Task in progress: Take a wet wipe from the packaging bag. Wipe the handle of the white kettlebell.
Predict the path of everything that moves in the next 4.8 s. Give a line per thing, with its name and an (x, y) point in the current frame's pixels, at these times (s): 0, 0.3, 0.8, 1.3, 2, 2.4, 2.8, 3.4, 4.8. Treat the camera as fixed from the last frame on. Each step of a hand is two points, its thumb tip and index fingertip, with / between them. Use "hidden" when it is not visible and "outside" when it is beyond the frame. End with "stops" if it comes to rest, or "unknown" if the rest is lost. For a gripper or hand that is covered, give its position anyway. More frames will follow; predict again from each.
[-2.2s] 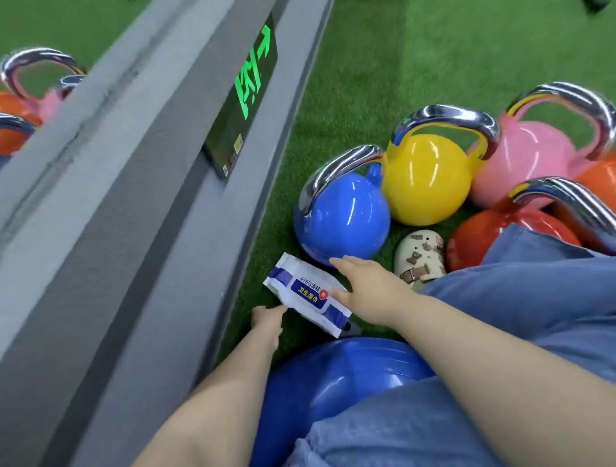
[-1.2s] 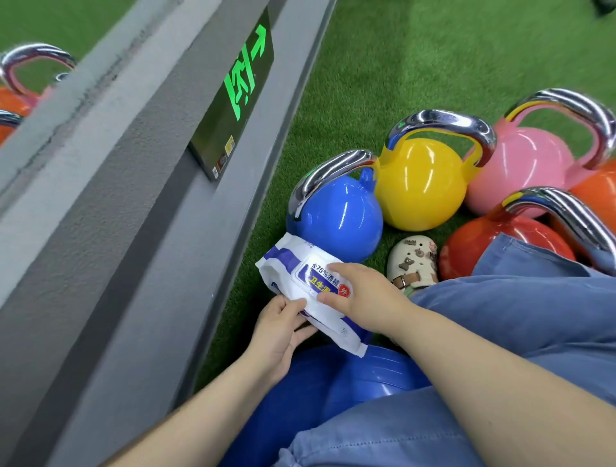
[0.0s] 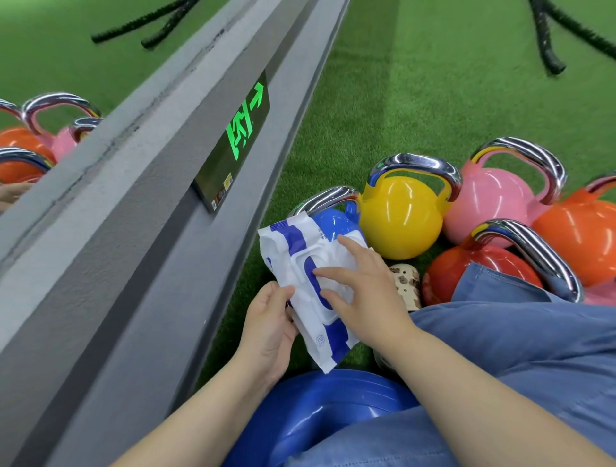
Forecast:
white and blue wet wipe pack: (313, 287) (319, 287) (316, 287) (304, 282) (314, 294) (268, 311) (262, 318) (317, 366) hidden
white wet wipe: hidden hidden (334, 272) (383, 285) (355, 334) (338, 301) (338, 285) (574, 125) outside
left hand: (296, 285)/(307, 277) (301, 285)/(309, 283) (291, 282)/(299, 285) (275, 276)/(283, 272) (315, 289)/(311, 279) (268, 305)/(262, 301) (276, 297)/(264, 285) (580, 144)/(608, 118) outside
right hand: (321, 288)/(311, 273) (329, 284)/(326, 286) (353, 261)/(350, 268) (379, 260)/(370, 257) (328, 298)/(319, 306) (365, 276)/(356, 279) (374, 267)/(363, 269) (605, 105)/(603, 106) outside

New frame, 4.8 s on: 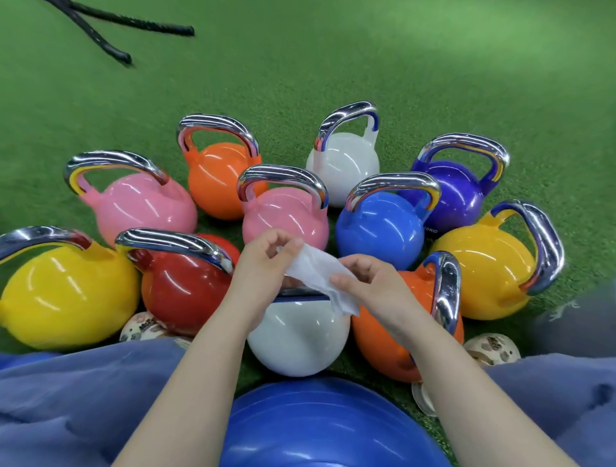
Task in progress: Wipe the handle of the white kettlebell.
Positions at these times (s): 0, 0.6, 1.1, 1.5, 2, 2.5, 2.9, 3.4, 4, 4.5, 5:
white wet wipe: (322, 274) (321, 254) (328, 274) (327, 263) (343, 258) (335, 276) (313, 275) (349, 293) (334, 285) (339, 303) (290, 292)
white kettlebell with chrome handle: (298, 327) (298, 327) (298, 327) (298, 327) (298, 327) (298, 327) (298, 327) (307, 320) (297, 313) (301, 327) (301, 326)
left hand: (298, 236)/(302, 249) (309, 243)/(308, 253) (316, 249)/(319, 245) (312, 244)/(310, 248) (306, 223)/(324, 230) (310, 261)/(289, 232) (340, 280)/(353, 270) (328, 319)/(325, 296) (355, 299)/(355, 289) (335, 297)/(337, 292) (276, 304)/(271, 295)
right hand: (329, 276)/(327, 272) (332, 236)/(331, 242) (313, 253)/(318, 262) (336, 234)/(328, 250) (358, 233)/(357, 242) (365, 244)/(363, 254) (347, 271)/(343, 280) (376, 273)/(364, 264) (376, 283)/(362, 276) (361, 280)/(349, 278) (349, 270)/(327, 282)

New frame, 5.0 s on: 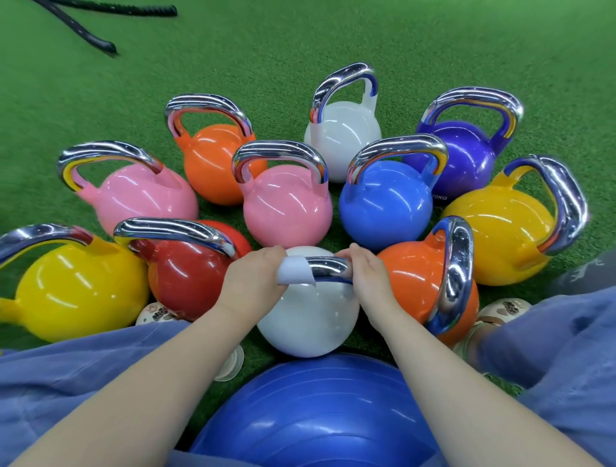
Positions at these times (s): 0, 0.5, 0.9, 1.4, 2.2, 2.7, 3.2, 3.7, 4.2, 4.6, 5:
white wet wipe: (295, 271) (281, 271) (257, 275) (255, 280) (251, 289) (248, 278) (247, 266) (270, 263) (249, 275) (246, 285) (250, 271)
white kettlebell with chrome handle: (308, 302) (300, 302) (286, 305) (285, 306) (293, 300) (297, 297) (287, 299) (287, 302) (297, 298) (298, 300) (293, 301)
left hand: (282, 283)/(276, 275) (265, 262)/(269, 269) (270, 275)/(267, 273) (283, 296)/(273, 281) (251, 298)/(256, 303) (272, 279)/(261, 270) (273, 274)/(262, 275) (274, 257)/(270, 264) (273, 272)/(265, 270) (279, 279)/(271, 273) (280, 275)/(268, 282)
right hand: (354, 243)/(332, 257) (334, 231)/(321, 244) (300, 250)/(299, 256) (285, 314)/(284, 308) (299, 316)/(298, 285) (295, 316)/(296, 288) (298, 315)/(288, 279) (293, 333)/(284, 275) (303, 331)/(288, 283) stops

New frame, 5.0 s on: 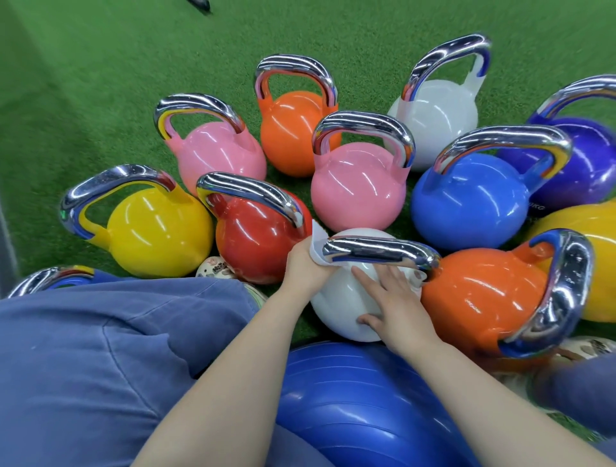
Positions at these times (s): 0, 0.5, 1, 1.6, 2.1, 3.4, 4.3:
white wet wipe: (319, 245) (387, 247) (378, 244) (329, 246) (338, 251) (323, 254) (383, 252)
white kettlebell with chrome handle: (364, 285) (372, 288) (371, 287) (366, 286) (368, 286) (381, 288) (372, 289)
left hand: (348, 255)/(335, 260) (366, 247)/(370, 240) (358, 252)/(356, 252) (349, 273)/(324, 243) (355, 254)/(355, 233) (388, 246)/(398, 238) (374, 201)/(377, 179)
right hand: (356, 315)/(351, 262) (359, 331)/(355, 278) (357, 327)/(354, 271) (356, 313)/(350, 260) (354, 313)/(349, 260) (450, 292)/(431, 287) (420, 226)/(409, 214)

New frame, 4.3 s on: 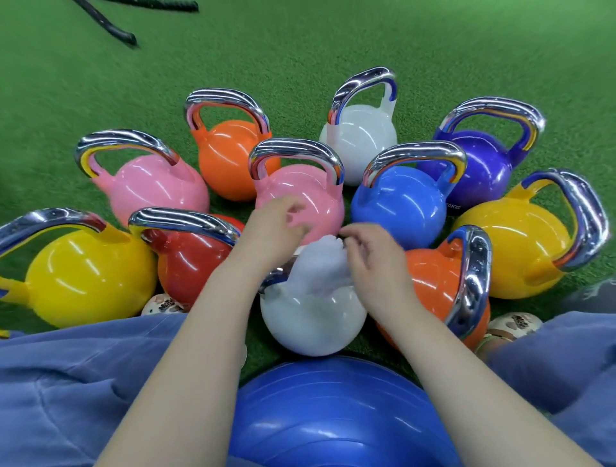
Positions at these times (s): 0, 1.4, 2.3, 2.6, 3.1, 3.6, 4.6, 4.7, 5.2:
white wet wipe: (320, 267) (264, 287) (300, 263) (360, 266) (352, 264) (344, 263) (374, 274) (369, 280) (351, 300)
left hand: (306, 221)/(307, 200) (287, 227)/(295, 224) (293, 229)/(299, 225) (316, 263)/(314, 246) (305, 267)/(305, 239) (310, 267)/(309, 243) (314, 272)/(314, 256) (315, 271)/(314, 255) (316, 271)/(317, 250)
right hand: (348, 239)/(339, 229) (267, 275)/(286, 265) (295, 289)/(304, 273) (343, 274)/(348, 271) (304, 267)/(303, 263) (327, 285)/(334, 269) (350, 268)/(359, 251) (342, 272)/(353, 257) (322, 289)/(364, 277)

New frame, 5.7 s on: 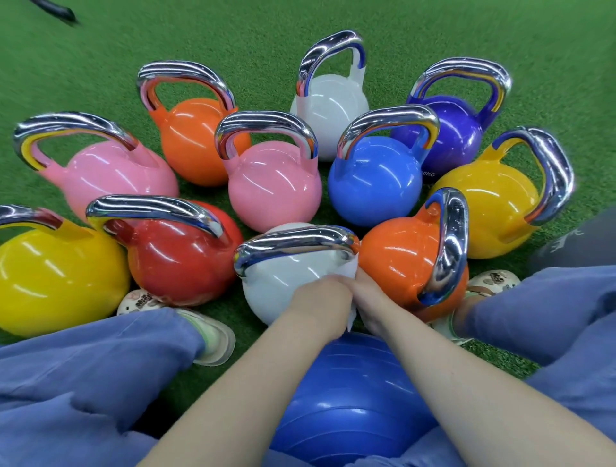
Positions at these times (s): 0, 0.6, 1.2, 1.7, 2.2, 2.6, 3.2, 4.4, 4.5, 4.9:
white wet wipe: (347, 274) (348, 260) (344, 267) (345, 271) (351, 253) (350, 252) (351, 241) (345, 241) (344, 246) (344, 248)
left hand: (335, 310)/(336, 296) (356, 342)/(354, 320) (335, 287)/(325, 278) (331, 280)/(318, 273) (343, 305)/(337, 270) (336, 291)/(351, 293) (341, 279)/(353, 263) (342, 278)/(332, 235) (339, 277)/(329, 236) (314, 282)/(303, 267)
right hand: (325, 275)/(325, 260) (319, 261)/(320, 254) (355, 253)/(339, 260) (367, 263)/(354, 266) (367, 253)/(342, 249) (362, 225)/(333, 237) (372, 217)/(346, 231) (341, 230)/(330, 224) (346, 256)/(329, 236) (327, 251)/(329, 245)

